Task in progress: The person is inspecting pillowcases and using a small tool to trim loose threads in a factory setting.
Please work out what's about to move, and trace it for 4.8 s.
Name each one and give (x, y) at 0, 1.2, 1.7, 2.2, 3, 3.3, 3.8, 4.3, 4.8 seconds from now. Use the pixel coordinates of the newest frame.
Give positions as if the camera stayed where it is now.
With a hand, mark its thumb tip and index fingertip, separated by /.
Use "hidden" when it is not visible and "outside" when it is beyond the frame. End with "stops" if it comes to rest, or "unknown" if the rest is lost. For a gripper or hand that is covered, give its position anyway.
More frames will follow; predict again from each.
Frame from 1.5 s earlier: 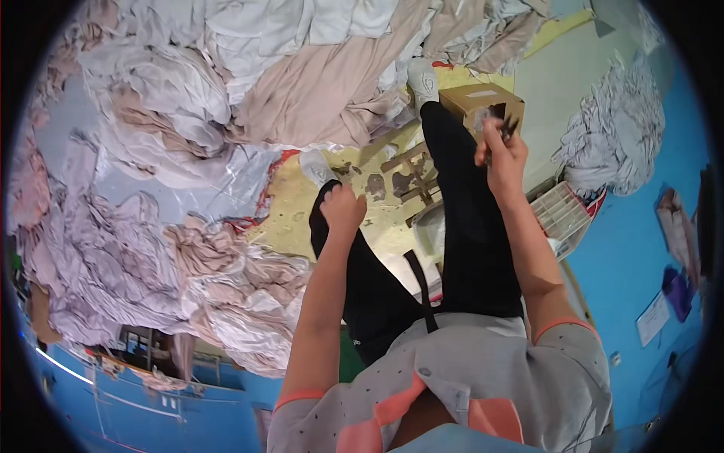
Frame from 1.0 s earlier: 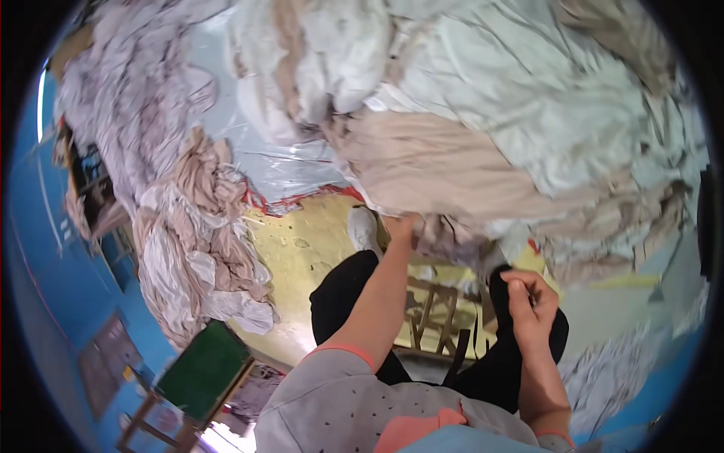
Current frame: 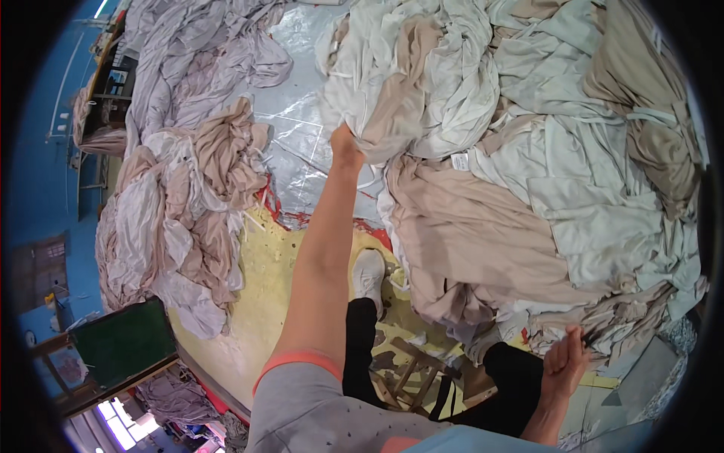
black thread snips: (584, 334) hidden hidden hidden outside outside outside outside (502, 444)
beige and white embroidered bedding cover: (407, 85) (523, 444) (583, 364) outside (435, 402) (423, 402) (432, 366) (462, 383) (464, 403)
left hand: (357, 116)/(362, 110) (411, 418)/(447, 389) (385, 223)/(398, 208) (217, 435)/(211, 405) (394, 433)/(408, 428) (398, 422)/(408, 416) (412, 391)/(418, 386) (409, 396)/(413, 393) outside

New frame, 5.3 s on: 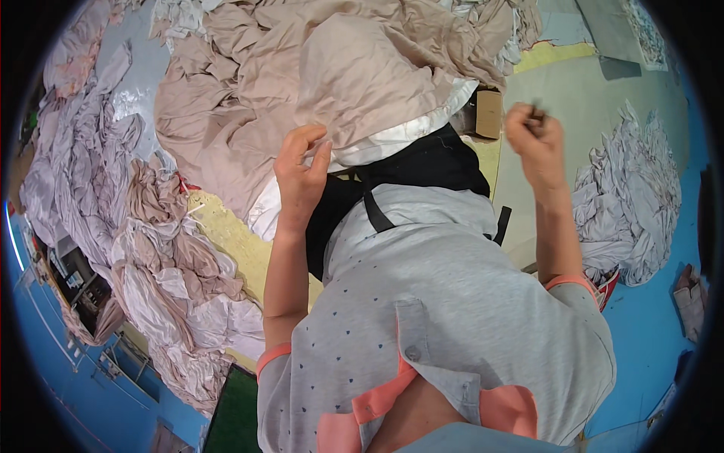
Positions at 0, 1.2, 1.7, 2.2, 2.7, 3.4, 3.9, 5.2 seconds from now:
black thread snips: (535, 118) (346, 128) (333, 87) (327, 88) (303, 164) (297, 161) (299, 160) (310, 136)
beige and white embroidered bedding cover: (322, 91) (269, 135) (257, 122) (255, 122) (234, 137) (233, 135) (237, 131) (239, 124)
left hand: (328, 145)/(324, 132) (315, 159)/(322, 169) (301, 143)/(306, 145) (304, 144)/(312, 150) (289, 168)/(294, 177) (293, 169)/(296, 177) (292, 168)/(296, 175) (281, 154)/(289, 157)
right hand: (509, 127)/(515, 134) (340, 138)/(343, 129) (324, 105)/(334, 109) (322, 103)/(332, 99) (314, 162)/(312, 164) (296, 154)/(309, 174) (298, 153)/(309, 172) (318, 134)/(320, 144)

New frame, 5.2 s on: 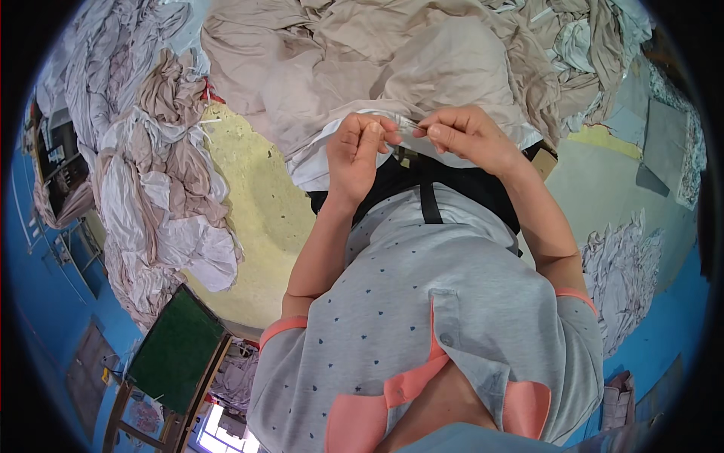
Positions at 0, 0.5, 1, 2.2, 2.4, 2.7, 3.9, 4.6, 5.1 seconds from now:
black thread snips: (416, 125) (409, 123) (400, 124) (593, 148) (653, 236) (647, 280) (544, 177) (526, 106) (557, 46)
beige and white embroidered bedding cover: (368, 79) (367, 75) (367, 76) (470, 73) (470, 73) (469, 76) (393, 33) (368, 55) (366, 57)
left hand: (374, 124)/(381, 132) (365, 106)/(370, 117) (372, 116)/(379, 125) (596, 106)/(593, 127) (652, 206)/(642, 204) (546, 165)/(545, 136) (431, 83)/(403, 46) (384, 110)/(383, 112) (366, 112)/(365, 99)
right hand: (429, 129)/(419, 137) (418, 136)/(417, 119) (412, 136)/(410, 118) (561, 156)/(556, 116) (636, 223)/(633, 218) (639, 261)/(636, 258) (541, 180)/(540, 175) (511, 99)/(512, 79) (540, 49)/(530, 30)

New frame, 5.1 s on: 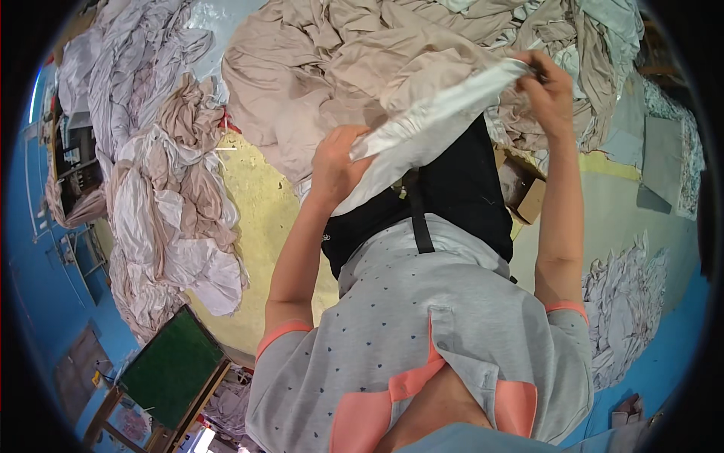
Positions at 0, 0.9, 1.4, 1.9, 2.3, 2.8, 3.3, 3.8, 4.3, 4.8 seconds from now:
black thread snips: (534, 74) (491, 107) (457, 108) (456, 108) (449, 132) (432, 146) (431, 149) (439, 143) (466, 130) (436, 131)
left hand: (366, 146)/(365, 134) (351, 133)/(348, 146) (381, 136)/(379, 138) (389, 139)/(390, 139) (409, 126)/(412, 127) (412, 126)/(415, 129) (412, 128)/(416, 132) (412, 124)/(414, 131) (413, 125)/(416, 129) (413, 123)/(419, 128)
right hand: (519, 79)/(508, 63) (474, 103)/(474, 91) (446, 107)/(441, 98) (444, 104)/(440, 97) (440, 125)/(437, 113) (435, 137)/(430, 131) (432, 139)/(429, 131) (436, 138)/(443, 133) (447, 129)/(456, 120) (439, 141)/(440, 124)

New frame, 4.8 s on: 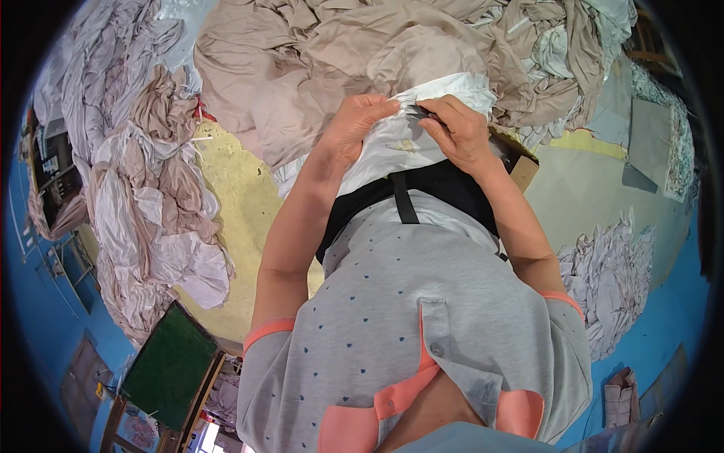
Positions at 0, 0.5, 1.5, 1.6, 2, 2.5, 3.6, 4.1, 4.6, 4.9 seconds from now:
black thread snips: (421, 112) (414, 112) (418, 117) (417, 117) (423, 118) (417, 119) (426, 105) (447, 76) (458, 66) (506, 47)
beige and white embroidered bedding cover: (351, 79) (346, 79) (349, 82) (349, 82) (348, 84) (345, 87) (337, 92) (331, 108) (329, 110) (326, 111)
left hand: (397, 104)/(402, 109) (397, 103)/(402, 109) (402, 108)/(406, 114) (403, 109)/(406, 114) (401, 108)/(407, 113) (403, 108)/(406, 115) (383, 130)/(387, 129) (298, 170)/(299, 169) (267, 179)/(268, 178) (257, 184)/(258, 184)
right hand: (424, 122)/(425, 105) (421, 121)/(419, 107) (424, 127)/(424, 113) (425, 127)/(424, 114) (425, 128)/(424, 116) (421, 131)/(420, 115) (416, 111)/(417, 98) (429, 88)/(435, 90) (437, 76)/(440, 76) (490, 55)/(488, 51)

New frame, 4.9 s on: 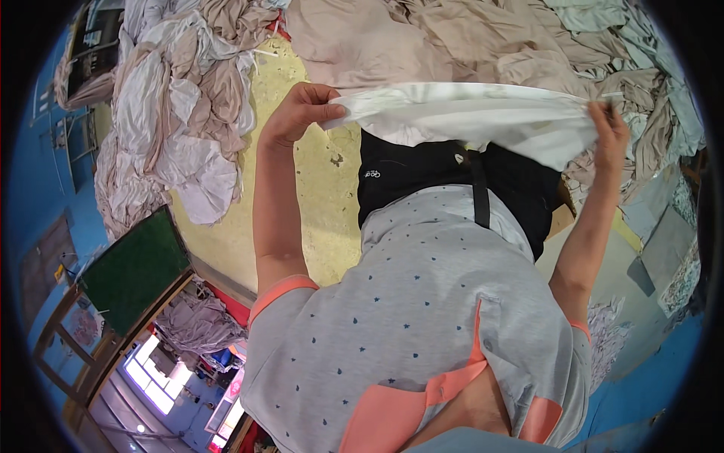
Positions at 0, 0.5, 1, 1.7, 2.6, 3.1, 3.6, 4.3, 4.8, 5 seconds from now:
black thread snips: (610, 112) (654, 162) (510, 141) (567, 97) (532, 89) (432, 104) (443, 98) (429, 106) (419, 110) (418, 109)
left hand: (344, 111)/(343, 111) (394, 160)/(388, 162) (372, 138)/(369, 142) (364, 135)/(363, 140) (388, 110)/(378, 100) (413, 117)/(402, 91) (414, 117)/(410, 95) (400, 109)/(398, 109) stops
right hand: (594, 110)/(594, 106) (646, 152)/(651, 155) (500, 137)/(503, 123) (550, 99)/(550, 101) (522, 82)/(524, 75) (420, 111)/(423, 100) (427, 109)/(433, 110) (431, 118)/(430, 97) (429, 121)/(424, 104) (433, 118)/(424, 104)

